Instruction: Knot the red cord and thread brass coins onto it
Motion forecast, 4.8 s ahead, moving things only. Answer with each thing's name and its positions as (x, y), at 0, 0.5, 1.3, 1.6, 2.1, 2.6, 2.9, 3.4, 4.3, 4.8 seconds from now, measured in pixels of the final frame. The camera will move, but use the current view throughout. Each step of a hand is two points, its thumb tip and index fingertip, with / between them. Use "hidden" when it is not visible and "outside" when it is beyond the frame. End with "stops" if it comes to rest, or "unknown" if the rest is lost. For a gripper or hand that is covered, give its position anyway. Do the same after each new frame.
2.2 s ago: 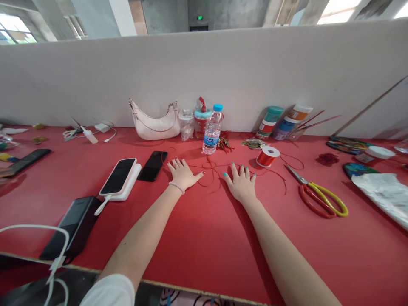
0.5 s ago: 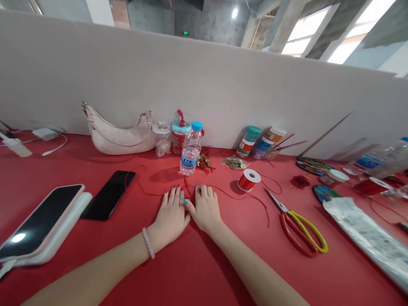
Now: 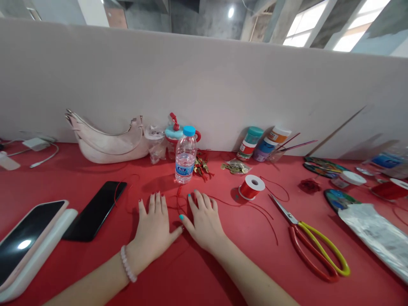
left hand: (179, 224)/(164, 197) (177, 218)/(165, 194) (179, 215)/(173, 190) (179, 215)/(174, 192) (179, 215)/(176, 192) (178, 215)/(179, 194) (176, 215)/(177, 197) (177, 214)/(175, 197) stops

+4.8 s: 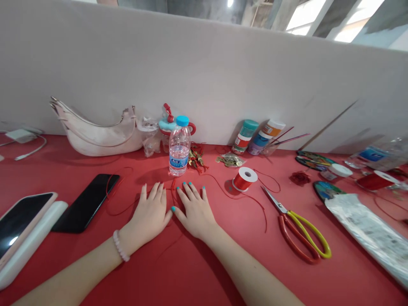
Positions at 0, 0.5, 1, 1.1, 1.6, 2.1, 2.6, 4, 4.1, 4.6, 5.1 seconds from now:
red cord: (173, 190) (173, 190) (173, 190) (173, 190) (173, 190) (173, 190) (173, 202) (175, 206) (174, 206) (174, 206) (176, 216)
left hand: (168, 207)/(166, 190) (169, 209)/(167, 191) (163, 236)/(162, 210) (159, 234)/(160, 210) (120, 216)/(126, 212) (156, 229)/(156, 213) (181, 225)/(181, 210) (156, 223)/(158, 220) (156, 222)/(158, 217) (169, 255)/(181, 244) (171, 242)/(164, 229)
right hand: (173, 206)/(177, 189) (176, 205)/(178, 187) (172, 235)/(168, 210) (171, 247)/(168, 219) outside outside (196, 272)/(186, 259) (274, 221)/(266, 220) (269, 219)/(263, 219) (273, 214)/(265, 210) (275, 213)/(260, 201)

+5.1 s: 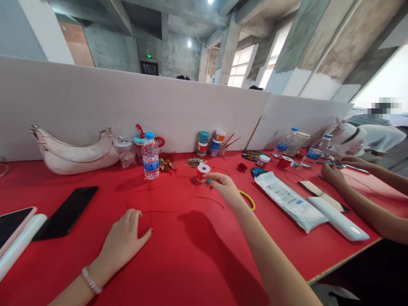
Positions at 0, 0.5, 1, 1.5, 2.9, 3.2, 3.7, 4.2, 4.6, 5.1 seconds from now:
red cord: (153, 211) (152, 212) (149, 218) (148, 211) (150, 206) (149, 207) (152, 206) (150, 200) (150, 197) (150, 192)
left hand: (149, 225)/(142, 218) (137, 227)/(134, 231) (136, 225)/(136, 227) (135, 217)/(140, 212) (94, 185)/(92, 184) (68, 189)/(80, 190) (125, 200)/(125, 188) (121, 200)/(122, 189) (134, 206)/(133, 192) (133, 205)/(129, 191)
right hand: (209, 182)/(202, 178) (169, 214)/(163, 216) (160, 221)/(156, 222) (154, 214)/(154, 215) (164, 205)/(161, 195) (163, 204)/(170, 189) (182, 198)/(186, 186) (166, 201)/(174, 190) (162, 203)/(169, 191) (164, 201)/(172, 190)

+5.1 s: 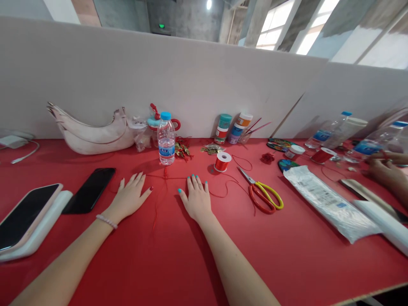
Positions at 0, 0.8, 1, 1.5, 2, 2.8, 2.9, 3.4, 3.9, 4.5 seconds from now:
left hand: (149, 189)/(145, 175) (150, 189)/(146, 173) (150, 189)/(144, 172) (150, 189)/(138, 171) (163, 188)/(164, 173) (215, 158)/(219, 151) (216, 157)/(219, 151) (211, 160)/(213, 155) (204, 161)/(205, 160) (208, 161)/(206, 154)

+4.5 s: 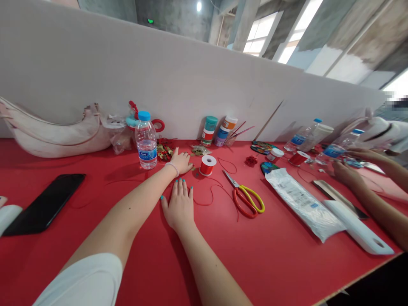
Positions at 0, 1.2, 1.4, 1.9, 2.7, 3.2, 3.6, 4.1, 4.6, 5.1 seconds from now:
brass coin: (193, 168) (190, 166) (190, 166) (190, 166) (190, 166) (190, 168) (187, 169) (184, 171) stops
left hand: (193, 164)/(191, 157) (174, 174)/(180, 173) (173, 173)/(178, 172) (174, 171)/(183, 171) (177, 170)/(187, 167) (182, 171)/(193, 169) (177, 173)/(187, 173) (174, 173)/(179, 172) (172, 172)/(175, 172) (172, 173)/(173, 172)

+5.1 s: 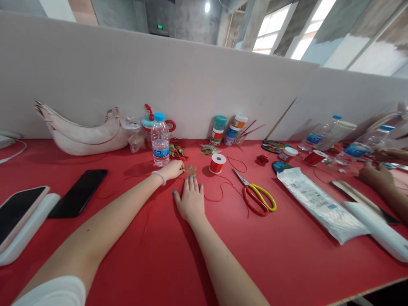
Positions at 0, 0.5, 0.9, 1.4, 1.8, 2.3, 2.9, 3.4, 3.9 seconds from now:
red cord: (145, 176) (145, 176) (145, 176) (145, 176) (145, 176) (145, 176) (151, 182) stops
brass coin: (184, 169) (185, 171) (183, 178) (180, 182) (181, 186) (182, 191) (183, 193) stops
left hand: (183, 170)/(183, 169) (184, 171)/(186, 171) (182, 178)/(186, 178) (180, 183)/(184, 183) (178, 188)/(185, 186) (180, 192)/(184, 194) (181, 194)/(187, 196) (183, 194)/(189, 195) (183, 194)/(189, 191)
right hand: (176, 191)/(187, 178) (176, 191)/(187, 178) (177, 191)/(187, 178) (177, 191)/(186, 178) (178, 194)/(183, 180) (225, 204)/(225, 198) (254, 214)/(249, 213) (225, 212)/(214, 208) (198, 199)/(194, 199)

